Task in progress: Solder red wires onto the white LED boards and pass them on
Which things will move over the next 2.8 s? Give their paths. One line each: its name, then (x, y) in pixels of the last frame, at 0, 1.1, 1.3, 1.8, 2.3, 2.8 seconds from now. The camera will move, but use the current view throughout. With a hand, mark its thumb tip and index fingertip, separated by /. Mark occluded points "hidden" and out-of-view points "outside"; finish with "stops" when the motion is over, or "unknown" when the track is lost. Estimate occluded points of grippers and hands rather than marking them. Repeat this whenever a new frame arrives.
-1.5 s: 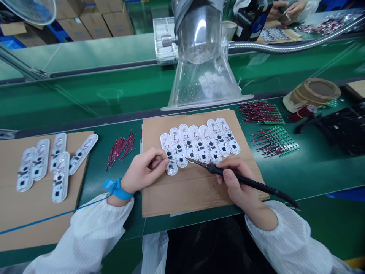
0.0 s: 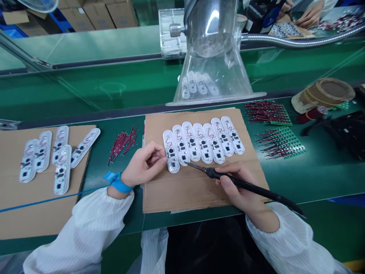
black soldering iron: (233, 180) (233, 180) (233, 180) (224, 186) (224, 185) (221, 186)
right hand: (216, 176)/(214, 172) (216, 173)/(215, 171) (218, 175)/(216, 172) (209, 178)/(207, 178) (209, 179)/(207, 177) (205, 179)/(203, 178)

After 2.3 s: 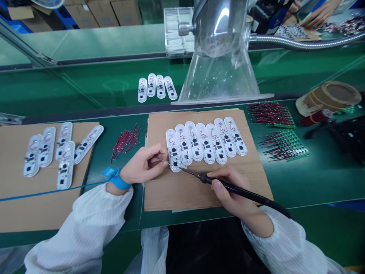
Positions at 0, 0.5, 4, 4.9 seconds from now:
white oval LED board: hidden hidden (89, 82) (79, 88)
white oval LED board: hidden hidden (86, 87) (80, 98)
left hand: (165, 161)/(162, 164) (165, 163)/(163, 165) (98, 95)/(89, 97) (93, 98)/(86, 96)

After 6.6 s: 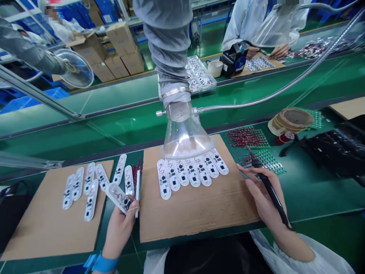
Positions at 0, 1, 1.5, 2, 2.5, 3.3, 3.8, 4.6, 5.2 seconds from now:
black soldering iron: (268, 186) (252, 172) (230, 179) (211, 179) (209, 182) (209, 180) (208, 178) (213, 178) (214, 181)
brown cardboard sheet: (193, 190) (189, 179) (182, 173) stops
row of seven white LED boards: (192, 171) (109, 131) stops
white oval LED board: (138, 192) (140, 175) (191, 157) stops
white oval LED board: (120, 198) (126, 182) (164, 167) (185, 160) stops
white oval LED board: (129, 180) (129, 180) (129, 180) (127, 178) (163, 169) (177, 160) stops
white oval LED board: (119, 170) (119, 170) (119, 170) (119, 170) (119, 170) (159, 172) (171, 163) stops
white oval LED board: (103, 177) (103, 177) (103, 177) (103, 177) (103, 177) (103, 177) (105, 169) (162, 170) (165, 170)
left hand: (139, 199)/(134, 198) (142, 186)/(137, 189) (167, 172)/(167, 175) (135, 182)/(128, 185) (164, 173)/(159, 178) (155, 169)/(152, 176) (109, 175)/(103, 179) (162, 174)/(160, 181) (162, 177)/(161, 186)
right hand: (247, 179)/(252, 172) (237, 164)/(238, 162) (217, 171)/(216, 167) (197, 175)/(195, 169) (197, 175)/(194, 171) (198, 174)/(195, 169) (197, 174)/(194, 169) (202, 169)/(198, 161) (204, 174)/(200, 166)

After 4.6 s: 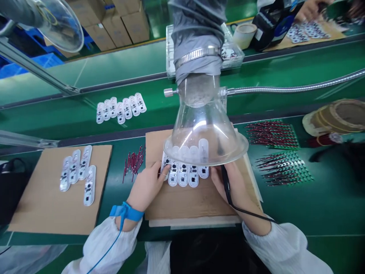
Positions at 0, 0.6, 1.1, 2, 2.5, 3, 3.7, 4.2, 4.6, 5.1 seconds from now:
black soldering iron: (225, 180) (227, 183) (225, 186) (224, 179) (254, 174) stops
thin solder wire: hidden hidden hidden (156, 176) (162, 155) (161, 156) (161, 157) (162, 156) (163, 161) (161, 154)
left hand: (166, 166)/(163, 173) (166, 169)/(165, 179) (208, 173)/(209, 183) (167, 148)/(165, 150) (168, 153)/(166, 152) (168, 153)/(164, 154) (167, 156)/(166, 155) (168, 156)/(166, 155) (170, 157)/(166, 160) (167, 155)/(166, 154)
right hand: (213, 167)/(210, 158) (215, 172)/(211, 163) (207, 174)/(207, 176) (208, 167)/(207, 161) (238, 166)/(242, 162) (238, 167)/(238, 166) (236, 167)/(236, 166) (234, 168)/(233, 167) (235, 167)/(233, 166) (240, 168)/(238, 167)

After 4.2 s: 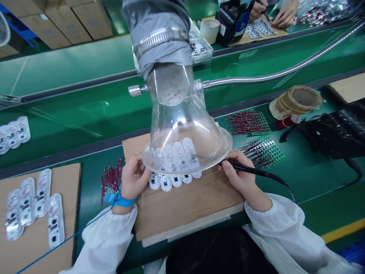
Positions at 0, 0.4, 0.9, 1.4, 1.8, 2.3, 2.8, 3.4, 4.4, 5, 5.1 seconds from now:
black soldering iron: (240, 167) (240, 167) (239, 165) (239, 165) (239, 165) (241, 164) (233, 174) (231, 173) (232, 172) (228, 174) (228, 174)
right hand: (220, 161)/(220, 160) (221, 161)/(220, 160) (226, 160)/(224, 159) (224, 160)/(222, 159) (224, 160)/(223, 159) (231, 159)/(229, 159) (214, 168)/(216, 164) (210, 167)/(209, 165) (211, 167)/(211, 164) (207, 168)/(206, 166) (207, 168)/(205, 166)

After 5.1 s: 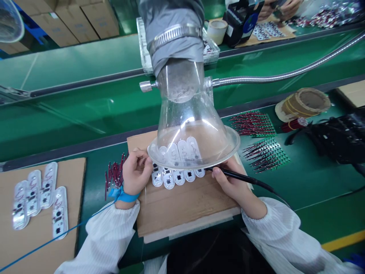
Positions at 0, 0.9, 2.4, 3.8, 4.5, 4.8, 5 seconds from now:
right hand: (211, 168)/(209, 166) (215, 166)/(214, 164) (216, 165)/(215, 163) (217, 164)/(216, 162) (220, 165)/(220, 163) (220, 166)/(218, 164) (218, 166)/(217, 164)

